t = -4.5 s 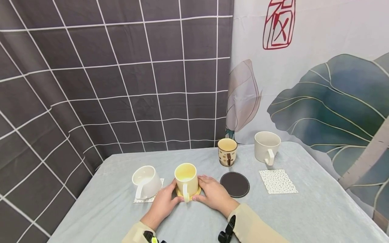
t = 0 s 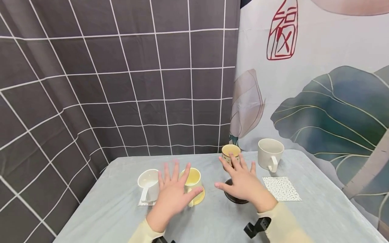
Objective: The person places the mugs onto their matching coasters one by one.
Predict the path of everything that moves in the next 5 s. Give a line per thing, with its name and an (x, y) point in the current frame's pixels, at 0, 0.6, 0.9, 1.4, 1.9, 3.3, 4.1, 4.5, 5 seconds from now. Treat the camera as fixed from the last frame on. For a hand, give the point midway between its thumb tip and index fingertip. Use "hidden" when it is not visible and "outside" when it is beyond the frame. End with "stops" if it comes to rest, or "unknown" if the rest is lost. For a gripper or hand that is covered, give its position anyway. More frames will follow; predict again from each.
left hand: (199, 176) (233, 184) (239, 189) (234, 191) stops
right hand: (220, 170) (243, 173) (246, 179) (246, 188) (246, 190) (241, 163) (235, 162) stops

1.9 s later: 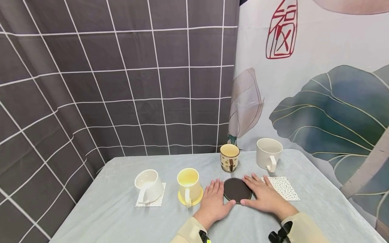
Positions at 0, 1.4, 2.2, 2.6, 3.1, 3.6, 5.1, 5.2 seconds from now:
beige patterned mug with brown handle: (230, 158) (230, 158) (230, 158) (229, 158) (229, 158) (229, 158) (240, 171) (240, 172)
right hand: (245, 190) (240, 163) (233, 162) (233, 163) (232, 162) (232, 162) (246, 178) (246, 179)

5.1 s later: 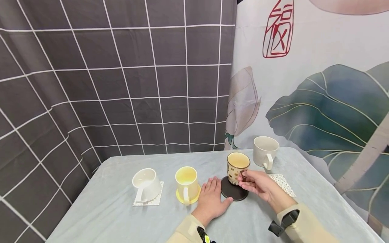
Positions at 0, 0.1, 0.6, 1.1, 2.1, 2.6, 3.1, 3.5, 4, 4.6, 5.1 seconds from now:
right hand: (244, 176) (243, 177) (241, 180) (249, 179) (242, 189) unknown

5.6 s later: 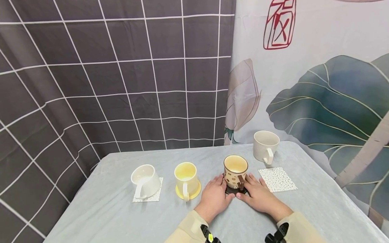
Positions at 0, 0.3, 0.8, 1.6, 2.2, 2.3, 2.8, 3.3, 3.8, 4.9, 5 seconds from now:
left hand: (231, 187) (231, 187) (230, 183) (230, 184) (230, 184) (230, 184) (229, 184) (225, 175) (234, 161) (284, 198) (285, 201)
right hand: (241, 187) (241, 187) (244, 182) (244, 183) (244, 183) (244, 183) (244, 183) (248, 182) (259, 161) (281, 148) (281, 149)

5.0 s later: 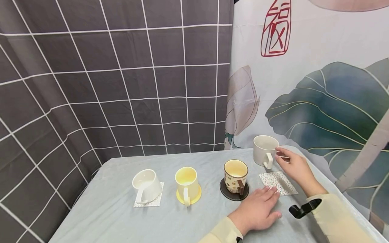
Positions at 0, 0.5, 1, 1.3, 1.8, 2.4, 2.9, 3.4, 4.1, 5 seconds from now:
large light grey mug: (266, 151) (266, 151) (266, 151) (266, 151) (265, 151) (266, 150) (265, 150) (271, 152) (277, 157) (280, 167)
right hand: (280, 153) (280, 157) (274, 158) (270, 159) (268, 159) (268, 157) (268, 157) (274, 158) (283, 166) (288, 178)

